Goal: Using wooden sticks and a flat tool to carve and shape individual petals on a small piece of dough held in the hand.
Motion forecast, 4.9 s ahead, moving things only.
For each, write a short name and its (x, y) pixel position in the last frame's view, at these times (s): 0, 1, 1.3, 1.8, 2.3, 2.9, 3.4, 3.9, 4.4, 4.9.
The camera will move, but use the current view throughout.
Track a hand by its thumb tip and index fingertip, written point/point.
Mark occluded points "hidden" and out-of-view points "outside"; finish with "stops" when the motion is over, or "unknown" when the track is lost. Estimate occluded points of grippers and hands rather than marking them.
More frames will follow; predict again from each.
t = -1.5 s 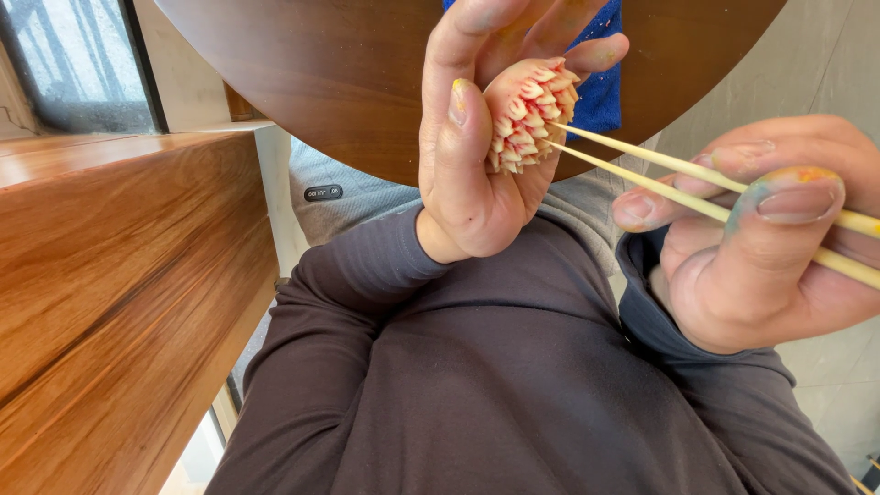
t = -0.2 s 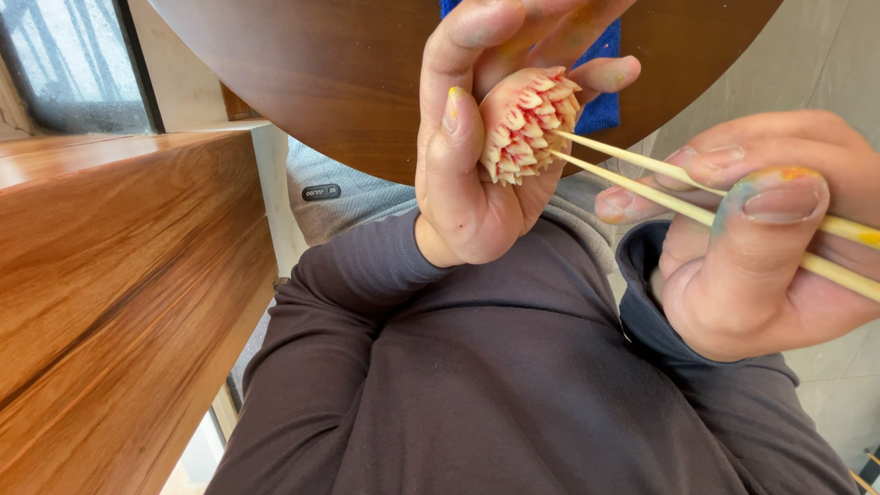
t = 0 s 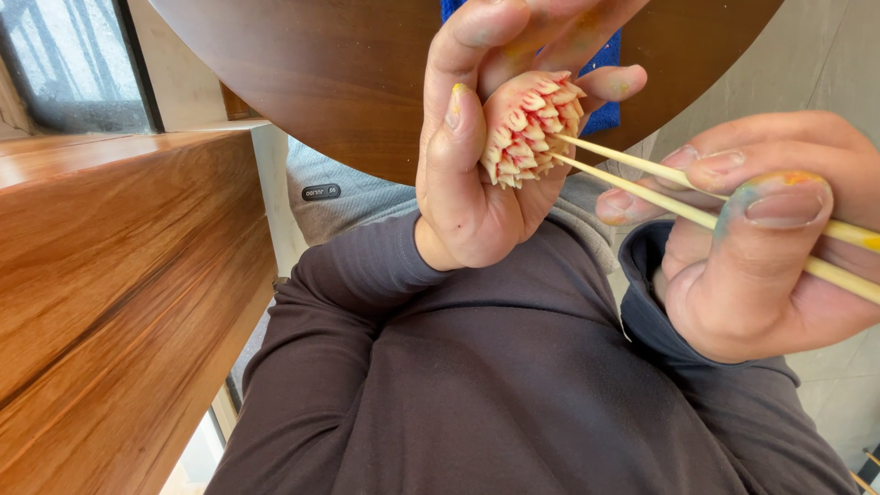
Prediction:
cream and red dough flower: (531, 127) (535, 130) (537, 129) (541, 129) (540, 129) (537, 109) (542, 96) (494, 54) (490, 52) (456, 48)
pair of pointed wooden sticks: (737, 216) (739, 232) (739, 233) (735, 255) (734, 268) (743, 241) (825, 198) (836, 92) (791, 56) outside
left hand: (464, 97)/(520, 19) (463, 92)/(520, 17) (470, 88)/(529, 12) (473, 85)/(539, 18) (475, 80)/(540, 29) (472, 45)/outside (491, 19)/outside (452, 5)/(478, 16) outside/(478, 3) outside
right hand: (807, 184)/(710, 185) (797, 198)/(736, 203) (808, 196)/(743, 209) (800, 227)/(723, 214) (799, 236)/(741, 239) (845, 215)/(729, 214) outside/(807, 208) (879, 67)/(800, 63) (841, 19)/(794, 25) outside

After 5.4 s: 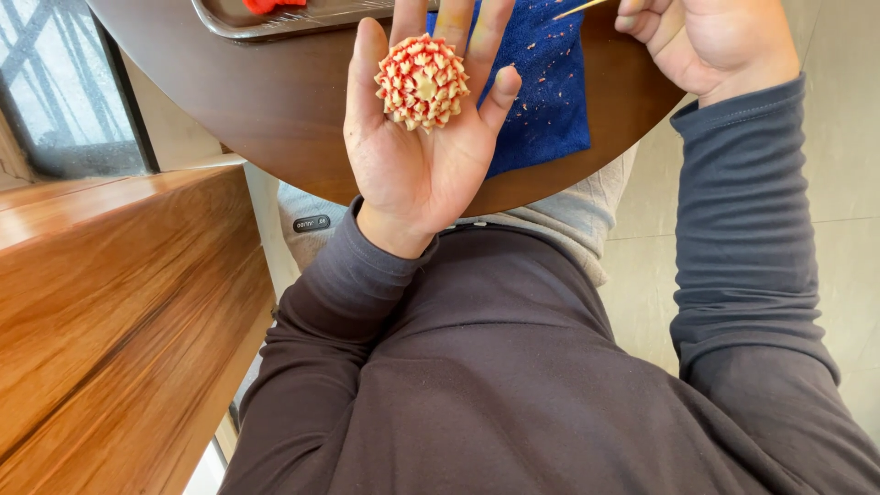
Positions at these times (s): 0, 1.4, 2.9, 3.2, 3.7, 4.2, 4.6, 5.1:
cream and red dough flower: (422, 83) (423, 89) (430, 91) (426, 89) (456, 107) (471, 129) (473, 134) (472, 138)
pair of pointed wooden sticks: (595, 3) (642, 27) hidden outside (755, 150) (649, 259) (638, 264) (621, 268)
left hand: (366, 27)/outside (372, 36)/(418, 9) (380, 36)/outside (376, 37)/outside (404, 58)/outside (421, 80)/(468, 10) (426, 93)/(469, 13) (426, 95)/(462, 17)
right hand: outside outside/(631, 18) unknown

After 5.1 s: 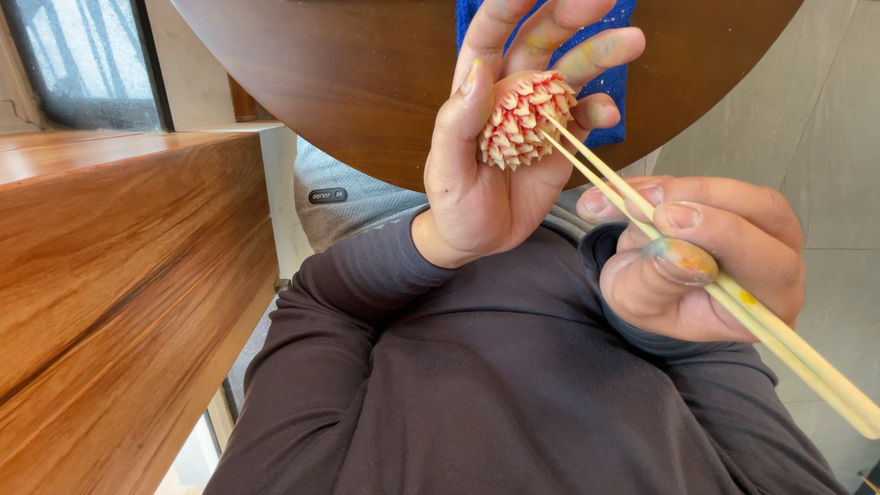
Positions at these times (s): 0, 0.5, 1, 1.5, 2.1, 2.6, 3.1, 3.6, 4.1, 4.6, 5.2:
cream and red dough flower: (525, 118) (530, 121) (529, 121) (496, 107) (524, 117) (486, 92) (483, 88) (534, 155) (539, 164) (543, 165) (539, 159)
pair of pointed wooden sticks: (682, 256) (701, 274) (686, 263) (809, 171) (780, 126) (795, 52) outside (691, 89) (673, 141) (671, 132) (693, 101)
left hand: (486, 70)/outside (489, 72)/outside (487, 72)/outside (443, 51)/outside (486, 57)/outside (426, 31)/outside (435, 29)/outside (497, 86)/(562, 24) (505, 96)/(573, 28) (517, 98)/(587, 31) (495, 88)/(568, 23)
right hand: (697, 261)/(683, 216) (724, 278)/(709, 235) (696, 265)/(680, 226) (835, 153)/(775, 145) (704, 75)/(684, 106) unknown

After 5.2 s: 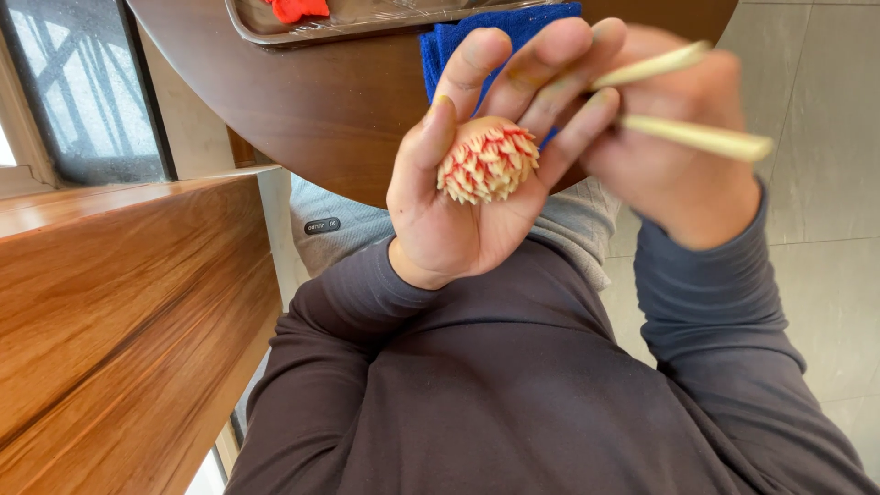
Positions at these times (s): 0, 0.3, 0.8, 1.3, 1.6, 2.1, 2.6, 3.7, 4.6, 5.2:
cream and red dough flower: (487, 159) (440, 113) (441, 89) (463, 54) (469, 73) (477, 81) (480, 83) (482, 92) (486, 89) (490, 85)
pair of pointed wooden sticks: (623, 100) (641, 46) outside (698, 106) (687, 135) (678, 149) (658, 159) (657, 166) (666, 172) (671, 170)
left hand: (443, 104)/(490, 43) (389, 67)/(430, 8) (392, 37)/outside (402, 14)/outside (407, 49)/outside (410, 65)/outside (415, 67)/(446, 1) (411, 74)/(439, 10) (419, 64)/(447, 4) (424, 63)/(455, 1)

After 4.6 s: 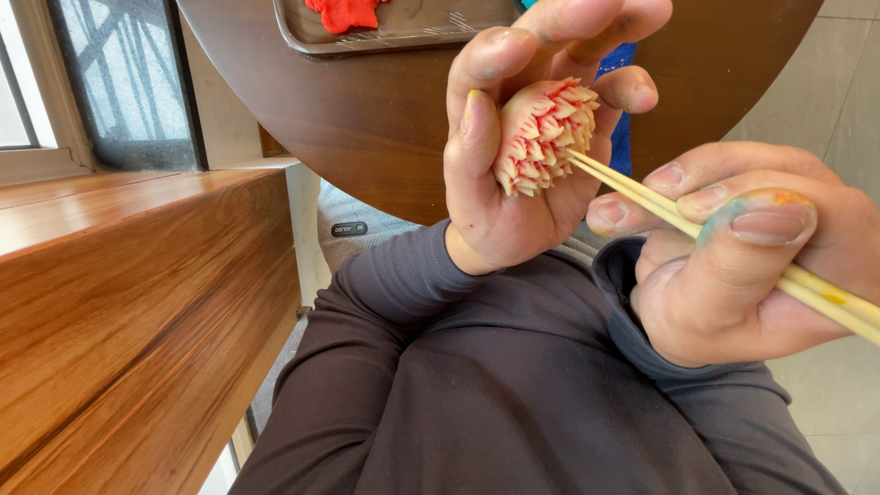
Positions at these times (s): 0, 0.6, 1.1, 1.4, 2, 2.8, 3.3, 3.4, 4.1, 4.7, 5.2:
cream and red dough flower: (545, 135) (549, 131) (546, 123) (549, 119) (553, 121) (560, 121) (557, 114) (555, 116) (559, 114) (558, 105) (565, 107)
pair of pointed wooden sticks: (736, 247) (744, 251) (737, 236) (728, 221) (716, 220) (714, 222) (734, 213) (735, 214) (734, 222) (786, 213) (803, 232)
left hand: (475, 101)/(516, 52) (480, 101)/(524, 49) (480, 86)/(520, 28) (485, 81)/(528, 22) (489, 80)/(535, 19) (498, 71)/(555, 10) (499, 62)/(557, 4) (501, 62)/(559, 5) (502, 58)/(560, 1) (504, 47)/outside (518, 42)/outside
right hand: (788, 193)/(720, 209) (808, 189)/(721, 207) (781, 214)/(707, 187) (668, 202)/(688, 174) (652, 216)/(682, 189) (655, 215)/(675, 193) (706, 183)/(699, 157) (709, 180)/(700, 165) (720, 185)/(702, 172) (823, 197)/(764, 189) (870, 244)/(765, 201)

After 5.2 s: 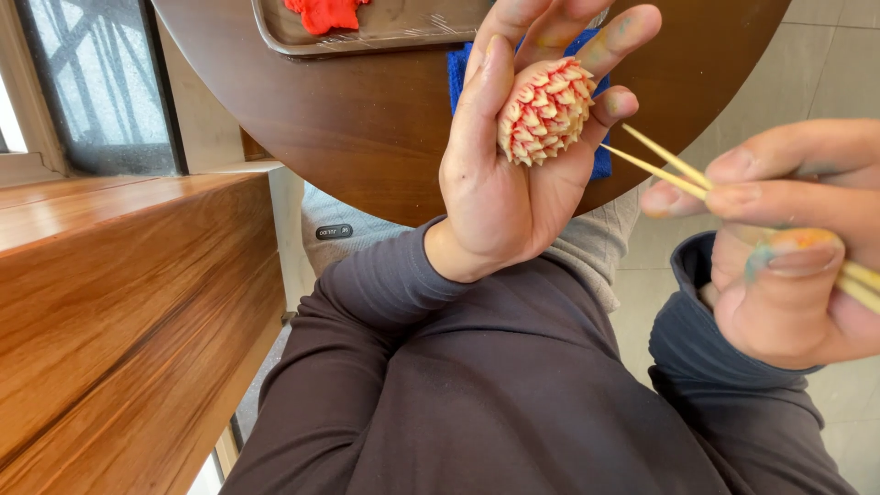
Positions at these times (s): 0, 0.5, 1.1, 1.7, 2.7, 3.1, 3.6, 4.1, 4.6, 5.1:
cream and red dough flower: (546, 110) (554, 119) (562, 128) (570, 129) stops
pair of pointed wooden sticks: (770, 227) (728, 252) (709, 250) (694, 271) (715, 246) (720, 246) (711, 244) (708, 251) (768, 257) (730, 252)
left hand: (501, 48)/outside (513, 58)/(562, 7) (522, 68)/(578, 12) (529, 69)/(589, 16) (528, 67)/(595, 16) (528, 65)/(595, 20) (527, 65)/(594, 17) (531, 60)/(593, 10) (530, 58)/(594, 7) (533, 65)/(598, 11)
right hand: (829, 236)/(735, 198) (735, 232)/(697, 217) (697, 252)/(666, 207) (693, 206)/(655, 212) (693, 223)/(666, 190) (711, 181)/(680, 192) (713, 275)/(654, 206) (695, 270)/(643, 207) (762, 232)/(705, 200) (723, 221)/(693, 208)

